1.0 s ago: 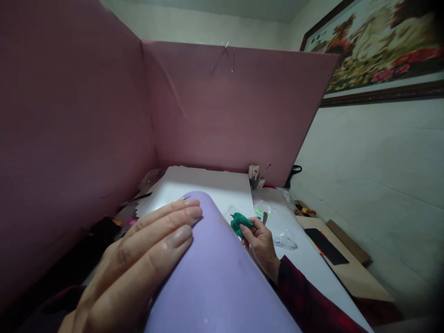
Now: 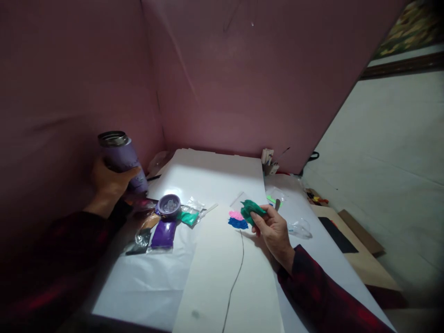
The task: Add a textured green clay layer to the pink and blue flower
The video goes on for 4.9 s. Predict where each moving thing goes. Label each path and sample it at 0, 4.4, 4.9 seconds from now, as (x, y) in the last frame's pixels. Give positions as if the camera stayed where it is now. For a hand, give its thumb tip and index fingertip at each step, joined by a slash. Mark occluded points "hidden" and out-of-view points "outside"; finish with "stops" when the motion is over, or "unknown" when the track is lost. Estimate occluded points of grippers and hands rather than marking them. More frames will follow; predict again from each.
purple thermos bottle: (123, 162) (131, 168) (131, 168)
purple thermos lid: (169, 206) (119, 130) (122, 135)
left hand: (141, 169)/(114, 159) (128, 139)/(118, 121) unknown

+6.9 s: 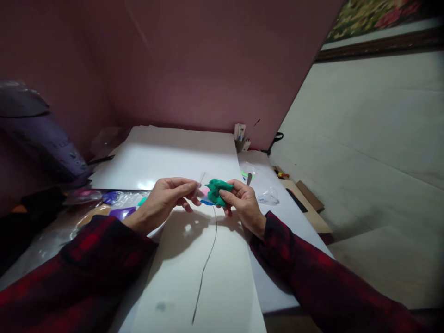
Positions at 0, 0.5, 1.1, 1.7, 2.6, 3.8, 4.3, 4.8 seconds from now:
bag of dark green clay: (217, 191) (217, 193) (218, 196) (217, 198) (216, 195) (160, 169) (135, 204) (135, 205)
small bag of light green clay: (142, 202) (142, 202) (142, 202) (142, 202) (142, 202) (142, 202) (142, 202) (160, 199)
left hand: (198, 185)/(202, 189) (198, 185)/(204, 192) (202, 191)/(205, 193) (210, 202)/(207, 210) (202, 194)/(199, 204) (147, 152)/(146, 154) (152, 182)/(152, 181) unknown
right hand: (220, 191)/(223, 194) (219, 192)/(223, 195) (219, 192)/(221, 195) (220, 194)/(222, 197) (223, 189)/(219, 195) (242, 178)/(228, 187) (246, 176)/(233, 186) (244, 176)/(231, 187)

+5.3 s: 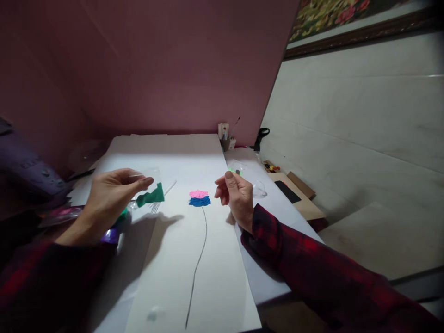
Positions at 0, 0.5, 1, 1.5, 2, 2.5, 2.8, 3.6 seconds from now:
small bag of light green clay: (151, 192) (188, 197) (180, 198) (181, 200) (185, 198) (184, 203) stops
left hand: (156, 180)/(149, 184) (185, 200)/(183, 188) (178, 197)/(175, 191) (181, 199)/(177, 196) (181, 202)/(181, 204) (188, 201)/(188, 207) (188, 201)/(189, 196) (189, 202)/(190, 198)
right hand: (228, 173)/(216, 185) (196, 205)/(197, 204) (198, 202)/(199, 202) (198, 202)/(198, 202) (200, 197)/(202, 200) (198, 203)/(197, 205) stops

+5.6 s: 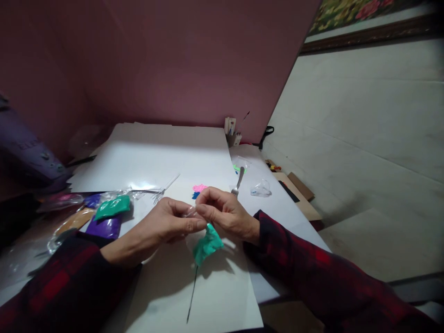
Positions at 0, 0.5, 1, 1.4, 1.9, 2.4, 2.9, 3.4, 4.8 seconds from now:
small bag of light green clay: (206, 241) (213, 240) (202, 272) (218, 254) (207, 238) (211, 225) (205, 214) (204, 221) (209, 229)
left hand: (209, 221)/(203, 233) (208, 235)/(197, 236) (214, 256)/(207, 258) (218, 259)/(220, 260) (216, 235)/(211, 244) (213, 216)/(214, 223) (208, 210)/(206, 205) (209, 210)/(205, 217) (216, 220)/(211, 231)
right hand: (197, 208)/(201, 210) (199, 209)/(204, 210) (207, 228)/(208, 230) (210, 232)/(208, 231) (210, 215)/(205, 212) (220, 200)/(216, 213) (211, 206)/(210, 213) (210, 210)/(209, 216) (212, 213)/(214, 217)

